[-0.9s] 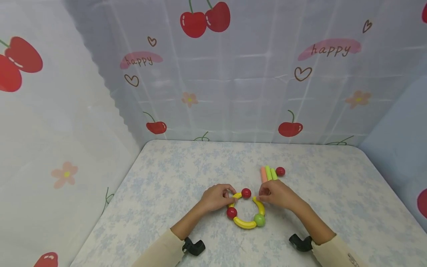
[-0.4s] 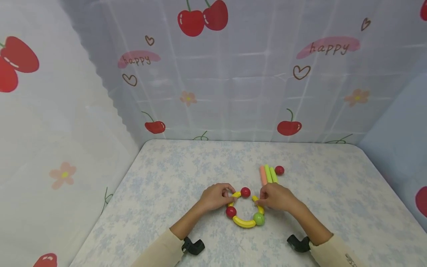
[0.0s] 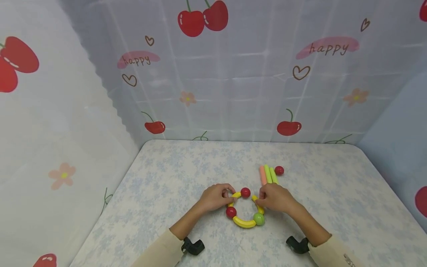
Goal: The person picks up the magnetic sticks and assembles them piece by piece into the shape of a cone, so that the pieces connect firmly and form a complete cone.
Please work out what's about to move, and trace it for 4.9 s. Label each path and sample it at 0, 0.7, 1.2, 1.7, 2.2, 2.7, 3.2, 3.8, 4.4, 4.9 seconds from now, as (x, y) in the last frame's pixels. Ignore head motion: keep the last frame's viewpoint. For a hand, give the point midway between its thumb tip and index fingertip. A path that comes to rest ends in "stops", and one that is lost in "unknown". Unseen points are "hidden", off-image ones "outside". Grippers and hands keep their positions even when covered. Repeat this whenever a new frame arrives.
light green magnetic stick: (274, 176) (274, 176) (274, 176) (274, 176) (274, 178) (273, 179) (277, 183) (273, 180) (259, 177) (253, 178)
right hand: (260, 204) (261, 201) (262, 195) (277, 177) (278, 183) (279, 186) (281, 191) (277, 186) (262, 182) (255, 184)

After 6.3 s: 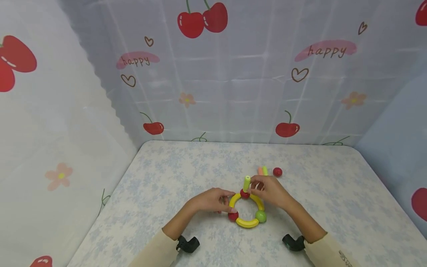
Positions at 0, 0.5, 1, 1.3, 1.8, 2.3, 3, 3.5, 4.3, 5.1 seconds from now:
light green magnetic stick: (246, 184) (247, 184) (249, 183) (255, 187) (259, 194) (261, 200) (260, 208) stops
left hand: (238, 203) (238, 205) (236, 203) (236, 203) (236, 204) (238, 195) (245, 193) (239, 197) stops
right hand: (250, 190) (250, 195) (253, 195) (257, 197) (261, 203) (263, 209) (265, 216) (267, 193) (268, 177) (267, 179)

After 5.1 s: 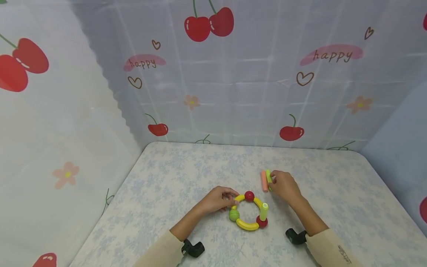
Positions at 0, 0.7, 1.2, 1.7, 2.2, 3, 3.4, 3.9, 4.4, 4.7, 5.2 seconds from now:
light green magnetic stick: (269, 179) (268, 179) (268, 181) (264, 178) (257, 176) (254, 180) (252, 182) stops
right hand: (271, 182) (270, 182) (269, 183) (266, 179) (259, 178) (255, 185) (253, 187) (252, 189) (251, 190) (254, 195) (255, 194)

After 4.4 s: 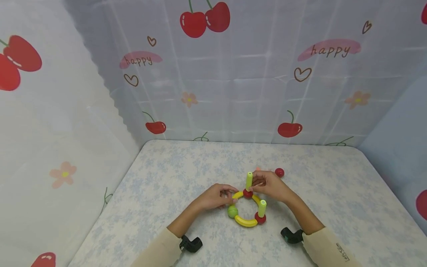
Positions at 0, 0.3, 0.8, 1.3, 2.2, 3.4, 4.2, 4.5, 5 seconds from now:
light green magnetic stick: (262, 208) (262, 208) (261, 210) (261, 211) (245, 208) (230, 202) stops
light green magnetic stick: (249, 181) (249, 181) (250, 181) (256, 182) (266, 190) (261, 204) stops
salmon pink magnetic stick: (258, 168) (258, 168) (258, 168) (258, 168) (258, 168) (258, 168) (258, 168) (258, 168) (262, 179)
right hand: (250, 187) (252, 191) (254, 191) (259, 193) (268, 200) (267, 208) (267, 181) (264, 178) (262, 178)

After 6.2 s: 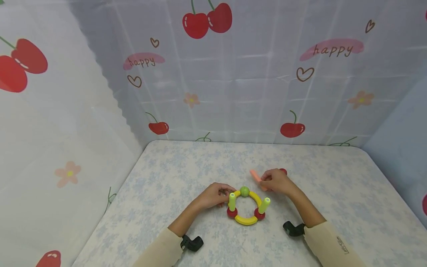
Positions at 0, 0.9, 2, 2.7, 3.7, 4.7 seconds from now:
salmon pink magnetic stick: (258, 179) (252, 176) (246, 181) stops
right hand: (262, 184) (254, 180) (248, 184) (253, 182) (279, 168) (279, 174)

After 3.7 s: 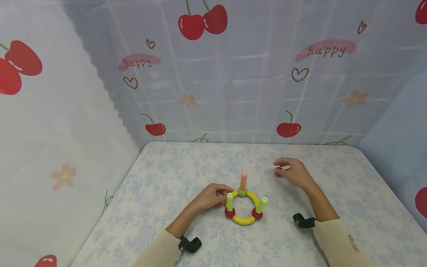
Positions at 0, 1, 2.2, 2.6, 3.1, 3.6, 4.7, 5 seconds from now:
red magnetic ball: (279, 171) (278, 173) (265, 171) (262, 168) (258, 165) (250, 168) (247, 171) (247, 170)
right hand: (276, 168) (276, 173) (264, 171) (263, 169) (260, 166) (251, 168) stops

